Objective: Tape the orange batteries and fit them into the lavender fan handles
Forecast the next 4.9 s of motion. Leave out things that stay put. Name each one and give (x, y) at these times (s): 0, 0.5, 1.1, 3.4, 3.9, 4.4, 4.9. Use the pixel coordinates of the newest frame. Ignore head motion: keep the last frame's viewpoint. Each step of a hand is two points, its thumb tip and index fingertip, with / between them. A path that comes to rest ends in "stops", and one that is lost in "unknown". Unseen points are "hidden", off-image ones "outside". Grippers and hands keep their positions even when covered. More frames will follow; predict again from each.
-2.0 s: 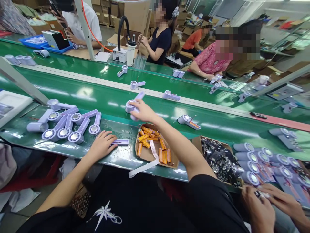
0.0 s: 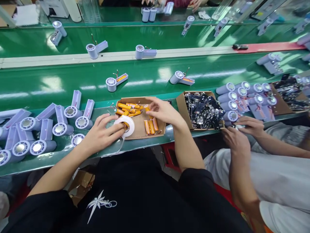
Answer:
white tape roll: (125, 126) (131, 128) (135, 124) hidden (137, 123) stops
lavender fan housing: (79, 140) (79, 140) (79, 140) (79, 140) (79, 140) (79, 140) (92, 138)
orange battery: (147, 109) (150, 116) (150, 117) (168, 180) (174, 186) (171, 182) (149, 162)
left hand: (117, 131)/(125, 131) (125, 132)/(131, 132) (126, 132)/(135, 136) unknown
right hand: (144, 113)/(142, 101) (152, 118)/(147, 115) (144, 131)/(142, 127) (162, 181)/(161, 162) (159, 181)/(154, 161) (153, 167)/(149, 153) (155, 162)/(150, 146)

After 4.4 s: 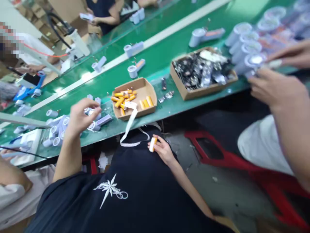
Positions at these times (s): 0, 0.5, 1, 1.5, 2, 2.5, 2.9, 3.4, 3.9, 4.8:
white tape roll: (130, 105) (130, 105) (130, 105) (130, 105) (130, 105) (130, 105) (130, 110) (108, 107) (112, 110) (123, 111)
lavender fan housing: (99, 122) (97, 125) (98, 87) (112, 90) (115, 88) (108, 80) (116, 62) stops
orange battery: (154, 144) (104, 115) (73, 88) (98, 79) (106, 85) (107, 76) (95, 63) stops
right hand: (151, 145)/(152, 136) (139, 131)/(141, 123) (117, 106)/(122, 100) (113, 85)/(110, 79) (119, 91)/(119, 87) (119, 89)/(125, 90) (132, 110)/(136, 112) (128, 124)/(132, 124) (123, 101)/(120, 100) unknown

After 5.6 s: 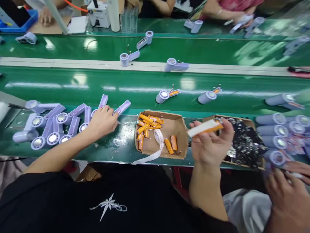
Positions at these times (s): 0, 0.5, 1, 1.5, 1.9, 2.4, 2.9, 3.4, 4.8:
lavender fan housing: (118, 112) (135, 94) (139, 94) (141, 94) (143, 94) (149, 94) (151, 92) (155, 94) (184, 96)
orange battery: (209, 127) (146, 92) (141, 93) (146, 94) (150, 94) (154, 95) hidden hidden (192, 100)
left hand: (117, 119)/(118, 114) (136, 92)/(135, 94) (139, 88)/(139, 91) (141, 88)/(142, 88) (144, 86)/(145, 86) (146, 86)/(147, 88) (150, 86)/(150, 88) (153, 87)/(154, 89) (155, 139)/(154, 139)
right hand: (196, 131)/(216, 119) (145, 94)/(147, 86) (142, 98)/(140, 93) (144, 98)/(144, 95) (144, 99)/(148, 97) (153, 92)/(150, 93) (150, 92)/(148, 94) (155, 96)/(152, 96) (158, 154)/(160, 156)

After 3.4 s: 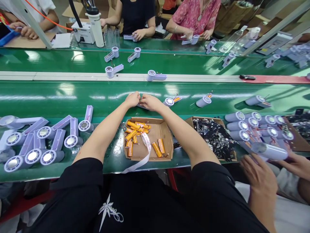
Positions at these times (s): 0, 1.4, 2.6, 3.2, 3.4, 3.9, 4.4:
white tape roll: (145, 140) (144, 142) (134, 149) (141, 145) (147, 166) (154, 145) (154, 145)
lavender fan housing: (140, 103) (161, 106) stops
lavender fan housing: (86, 121) (86, 121) (86, 121) (86, 121) (86, 121) (87, 120) (114, 109)
orange battery: hidden hidden (153, 142) (158, 140) (169, 139) (187, 139) (163, 122)
left hand: (138, 97)/(139, 99) (142, 146)/(141, 146) (127, 153)/(138, 153) (136, 153)/(146, 153) (147, 170)/(153, 169) (101, 125)/(92, 119) (110, 111)/(113, 109)
right hand: (140, 105)/(138, 105) (146, 161)/(149, 163) (153, 149)/(152, 145) (151, 149)/(148, 135) (170, 139)/(170, 130) (179, 145)/(193, 135) (158, 126)/(166, 114)

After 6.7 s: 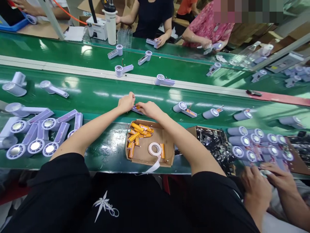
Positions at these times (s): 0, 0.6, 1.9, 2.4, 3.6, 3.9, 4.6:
white tape roll: (155, 149) (155, 149) (136, 148) (135, 147) (149, 147) (153, 143) (153, 143)
lavender fan housing: (134, 108) (159, 114) stops
lavender fan housing: (81, 128) (81, 128) (81, 128) (81, 128) (81, 128) (79, 127) (119, 101)
orange battery: (138, 107) (166, 117) stops
orange battery: (162, 151) hidden (147, 146) (168, 148) (191, 136) (178, 144) (169, 145)
left hand: (134, 99)/(133, 97) (152, 130)/(155, 127) (134, 157)/(136, 153) (131, 151)/(138, 152) (148, 164)/(151, 155) (106, 133)/(102, 128) (114, 102)/(117, 102)
right hand: (138, 110)/(136, 107) (148, 149)/(158, 153) (148, 148)/(143, 141) (176, 151)/(172, 143) (187, 136)/(195, 131) (171, 144)/(180, 138) (163, 149)/(173, 139)

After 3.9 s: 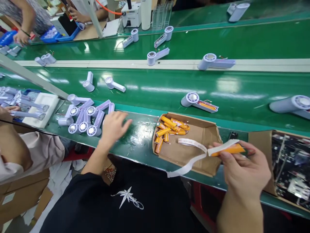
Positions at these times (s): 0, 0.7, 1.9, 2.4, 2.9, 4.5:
lavender fan housing: (110, 115) (148, 92) (153, 90) (160, 91) (163, 93) (177, 95)
orange battery: (228, 150) (213, 147) (159, 92) (166, 94) (171, 97) (186, 99)
left hand: (133, 123)/(130, 118) (143, 93)/(146, 92) (156, 86)/(159, 86) (160, 87)/(162, 87) (164, 87)/(165, 87) (177, 89)/(178, 90)
right hand: (217, 147)/(234, 142) (204, 150)/(222, 141) (157, 96)/(157, 93) (165, 94)/(164, 92) (173, 96)/(171, 96) (182, 96)/(179, 97)

